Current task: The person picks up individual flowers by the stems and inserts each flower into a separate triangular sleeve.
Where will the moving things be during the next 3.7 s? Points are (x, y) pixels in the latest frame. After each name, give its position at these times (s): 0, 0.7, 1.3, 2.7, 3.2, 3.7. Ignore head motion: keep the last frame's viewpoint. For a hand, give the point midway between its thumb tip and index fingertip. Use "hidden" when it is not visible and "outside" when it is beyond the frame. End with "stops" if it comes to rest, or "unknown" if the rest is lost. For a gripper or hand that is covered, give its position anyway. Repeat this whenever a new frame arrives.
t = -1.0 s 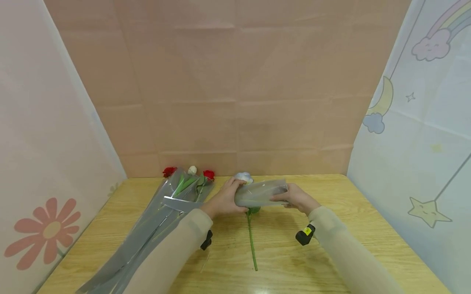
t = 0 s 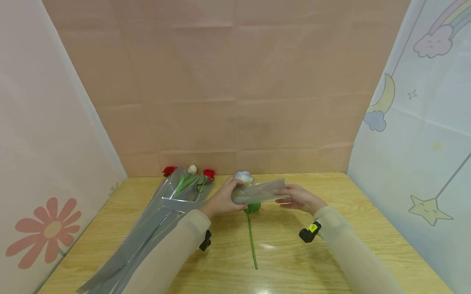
translucent gray triangular flower sleeve: (252, 194) (246, 190) (246, 189) (243, 185) (244, 185) (251, 186)
white and pale blue flower with green stem: (249, 212) (249, 212) (250, 212) (337, 147) (314, 152) (298, 152)
left hand: (250, 198) (245, 197) (244, 196) (240, 192) (244, 192) (249, 192)
right hand: (278, 191) (284, 193) (256, 227) (322, 156) (303, 161) (292, 163)

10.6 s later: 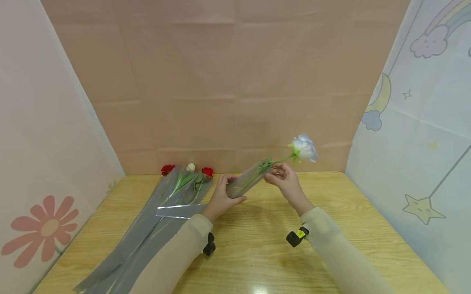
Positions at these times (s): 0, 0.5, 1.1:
translucent gray triangular flower sleeve: hidden (240, 185) (238, 174)
white and pale blue flower with green stem: hidden (264, 169) (258, 154)

